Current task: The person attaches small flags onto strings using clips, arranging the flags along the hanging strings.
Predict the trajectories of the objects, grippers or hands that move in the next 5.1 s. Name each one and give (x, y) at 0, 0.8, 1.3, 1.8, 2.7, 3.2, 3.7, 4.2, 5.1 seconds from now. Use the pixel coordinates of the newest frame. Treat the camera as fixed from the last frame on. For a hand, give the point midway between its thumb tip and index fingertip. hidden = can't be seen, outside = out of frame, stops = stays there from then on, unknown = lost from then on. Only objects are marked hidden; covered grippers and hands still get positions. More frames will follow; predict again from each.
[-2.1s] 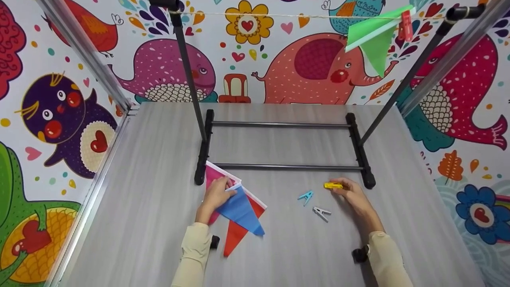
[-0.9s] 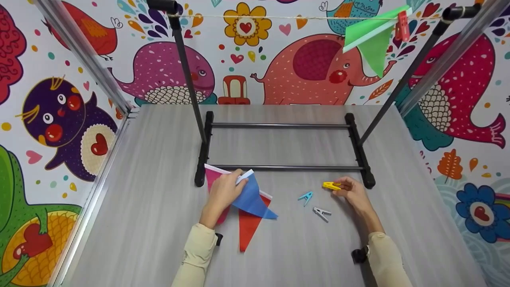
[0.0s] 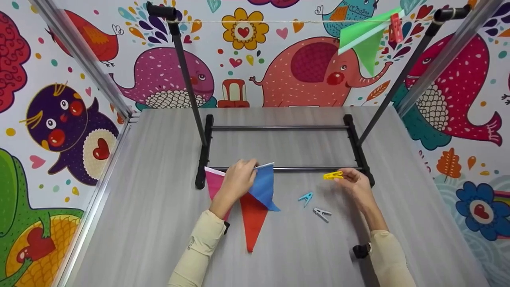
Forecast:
blue triangular flag: (263, 185) (269, 169) (270, 153) (272, 142) (279, 119) (284, 101) (288, 83) (295, 70) (307, 57)
yellow clothespin: (333, 175) (332, 173) (340, 164) (350, 140) (360, 116) (363, 101) (360, 89) (360, 77) (361, 32)
left hand: (257, 172) (256, 161) (258, 149) (259, 136) (263, 114) (269, 94) (274, 77) (279, 60) (291, 43)
right hand: (336, 179) (336, 177) (343, 169) (354, 146) (366, 121) (370, 105) (369, 92) (370, 77) (374, 31)

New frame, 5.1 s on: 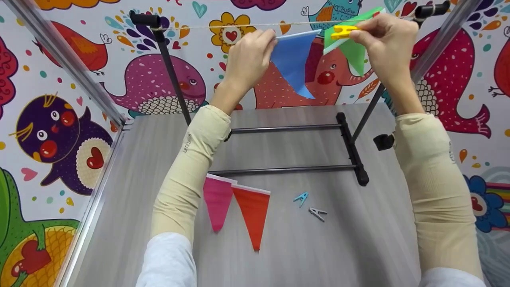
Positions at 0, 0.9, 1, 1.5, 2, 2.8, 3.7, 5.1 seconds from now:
blue triangular flag: (292, 58) (299, 51) (299, 51) (301, 51) (301, 52) (298, 52) (300, 53) (303, 42)
yellow clothespin: (343, 32) (327, 23) (325, 23) (324, 24) (323, 25) (322, 28) (323, 24) (325, 31)
left hand: (275, 45) (284, 36) (285, 35) (288, 35) (288, 36) (286, 35) (285, 39) (264, 72)
right hand: (356, 30) (333, 19) (332, 19) (329, 21) (325, 23) (325, 27) (320, 25) (328, 57)

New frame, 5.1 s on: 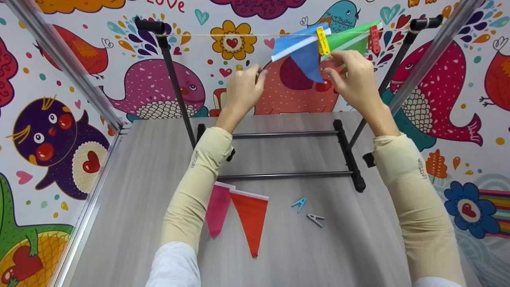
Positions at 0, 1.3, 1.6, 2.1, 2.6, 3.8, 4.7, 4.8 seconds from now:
red triangular flag: (251, 216) (251, 216) (251, 216) (251, 216) (251, 216) (257, 205) stops
light blue clothespin: (299, 204) (299, 204) (299, 204) (299, 204) (298, 202) (296, 198) (302, 192) (302, 193)
left hand: (264, 78) (246, 149) (242, 162) (237, 180) (238, 191) stops
right hand: (327, 65) (312, 152) (306, 175) (306, 197) (305, 201) (300, 204) (303, 193) (305, 195)

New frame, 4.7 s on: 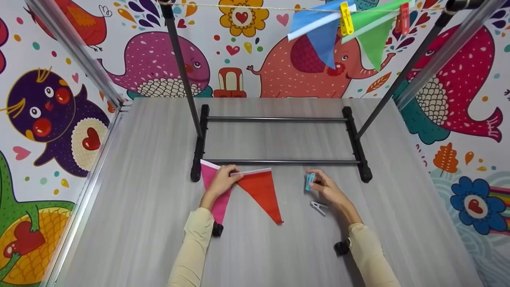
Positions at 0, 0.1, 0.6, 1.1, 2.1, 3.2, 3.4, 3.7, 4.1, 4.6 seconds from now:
red triangular flag: (261, 190) (261, 190) (261, 189) (262, 189) (263, 189) (253, 168) (251, 167) (251, 165) (250, 148) (253, 124)
light blue clothespin: (309, 182) (309, 182) (306, 188) (307, 184) (308, 185) (309, 186) (310, 183) (315, 167) (330, 139) (341, 106)
left hand: (242, 178) (242, 178) (242, 178) (242, 179) (241, 178) (231, 160) (230, 157) (229, 155) (226, 137) (228, 106)
right hand: (308, 182) (309, 183) (309, 192) (309, 190) (310, 192) (313, 187) (316, 181) (318, 171) (333, 143) (348, 109)

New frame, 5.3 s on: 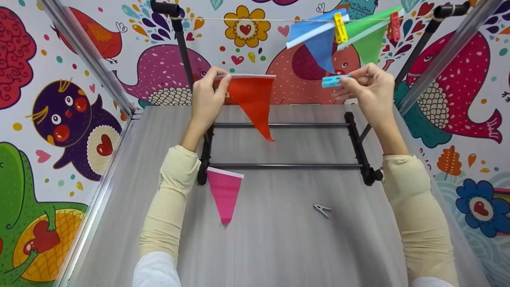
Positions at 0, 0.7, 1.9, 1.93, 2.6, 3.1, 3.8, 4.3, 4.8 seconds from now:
red triangular flag: (256, 99) (256, 73) (265, 50) (265, 50) (262, 46) (264, 45) (262, 47) (260, 49) (260, 52)
light blue clothespin: (334, 81) (325, 58) (296, 17) (295, 17) (288, 16) (287, 21) (285, 25) (282, 29) (282, 30)
left hand: (231, 80) (231, 53) (241, 29) (241, 29) (236, 24) (238, 24) (241, 25) (241, 29) (239, 32)
right hand: (344, 83) (336, 56) (301, 15) (301, 15) (293, 14) (292, 17) (286, 22) stops

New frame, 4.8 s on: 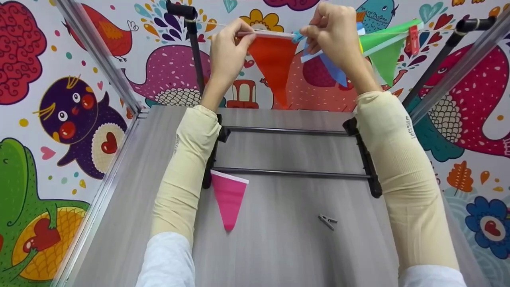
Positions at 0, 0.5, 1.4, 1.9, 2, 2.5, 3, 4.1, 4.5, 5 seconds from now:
red triangular flag: (273, 58) (274, 55) (287, 55) stops
light blue clothespin: (298, 37) (298, 38) (303, 26) stops
white clothespin: (327, 221) (327, 221) (327, 221) (327, 221) (327, 221) (327, 221) (327, 221) (327, 221) (324, 219) (314, 219)
left hand: (254, 37) (257, 35) (248, 33) (241, 45) (240, 49) (240, 83) (241, 133) (240, 176) (239, 179) (237, 181)
right hand: (304, 30) (304, 31) (312, 31) (314, 75) (316, 84) (322, 121) (325, 153) (320, 213) stops

